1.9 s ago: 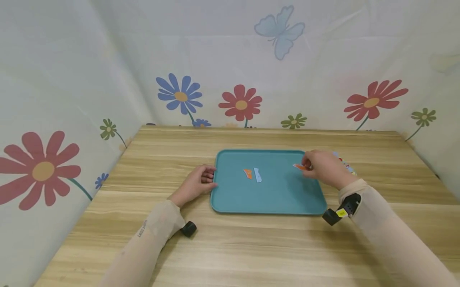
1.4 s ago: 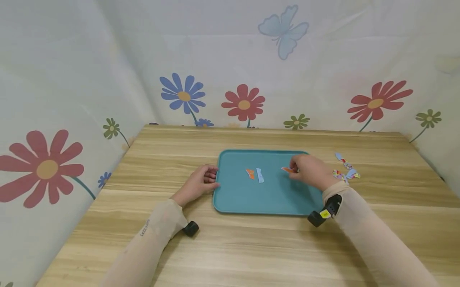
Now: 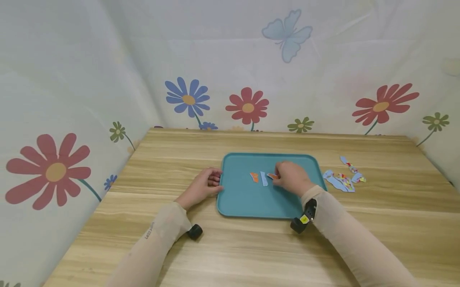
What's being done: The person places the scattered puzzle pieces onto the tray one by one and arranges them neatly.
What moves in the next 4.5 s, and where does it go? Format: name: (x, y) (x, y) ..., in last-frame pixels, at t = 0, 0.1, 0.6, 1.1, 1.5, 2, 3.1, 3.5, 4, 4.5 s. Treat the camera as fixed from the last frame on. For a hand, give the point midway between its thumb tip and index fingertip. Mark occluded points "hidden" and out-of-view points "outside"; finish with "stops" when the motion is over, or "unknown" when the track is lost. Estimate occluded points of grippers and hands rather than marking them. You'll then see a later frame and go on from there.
right hand: (270, 179) (270, 179) (269, 178) (272, 174) (280, 171) (288, 170) (314, 170) (320, 173) (325, 178) (326, 181)

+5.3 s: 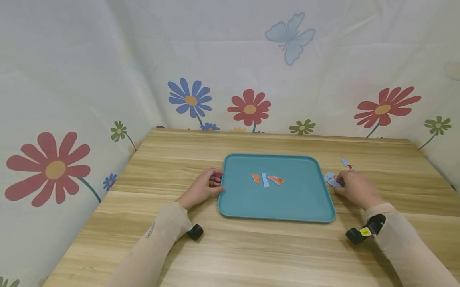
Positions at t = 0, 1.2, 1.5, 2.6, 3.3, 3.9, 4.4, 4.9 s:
large light blue puzzle piece: (336, 183) (336, 185) (337, 182) (322, 172) (303, 174) (293, 176) (289, 177) (289, 177)
right hand: (328, 184) (329, 187) (331, 183) (314, 174) (297, 175) (287, 177) (284, 178) (284, 177)

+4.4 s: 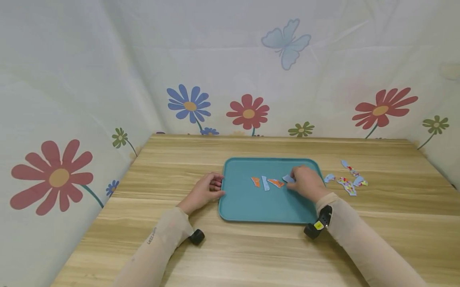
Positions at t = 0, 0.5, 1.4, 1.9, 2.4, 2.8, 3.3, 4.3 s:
right hand: (284, 181) (284, 179) (293, 173) (303, 172) (315, 172) (323, 175) (331, 180) (341, 184)

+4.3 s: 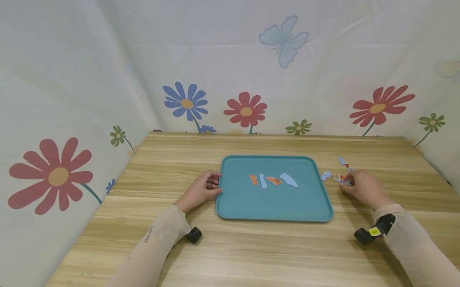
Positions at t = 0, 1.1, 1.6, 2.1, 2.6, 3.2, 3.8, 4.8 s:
multicolored patterned puzzle piece: (343, 180) (343, 181) (345, 181) (344, 174) (332, 170) (314, 171) (304, 174) (301, 176)
right hand: (337, 182) (337, 185) (338, 183) (335, 177) (325, 172) (307, 173) (298, 175) (297, 175)

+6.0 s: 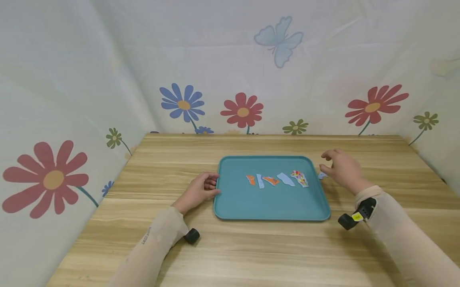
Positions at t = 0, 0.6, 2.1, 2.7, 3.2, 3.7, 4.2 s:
small light blue puzzle piece: (322, 175) (322, 175) (323, 175) (325, 175) (329, 173) (323, 172) (311, 176)
right hand: (314, 162) (319, 168) (318, 175) (320, 177) (323, 175) (319, 175) (307, 178)

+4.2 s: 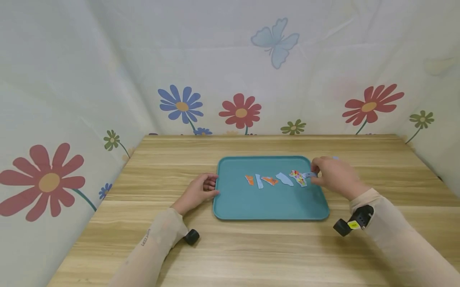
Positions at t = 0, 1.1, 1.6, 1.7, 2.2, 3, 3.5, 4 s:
small light blue puzzle piece: (309, 175) (272, 191) (265, 196) stops
right hand: (306, 177) (270, 192) (263, 196) (263, 197) (262, 196) (287, 174) (310, 166) (326, 168)

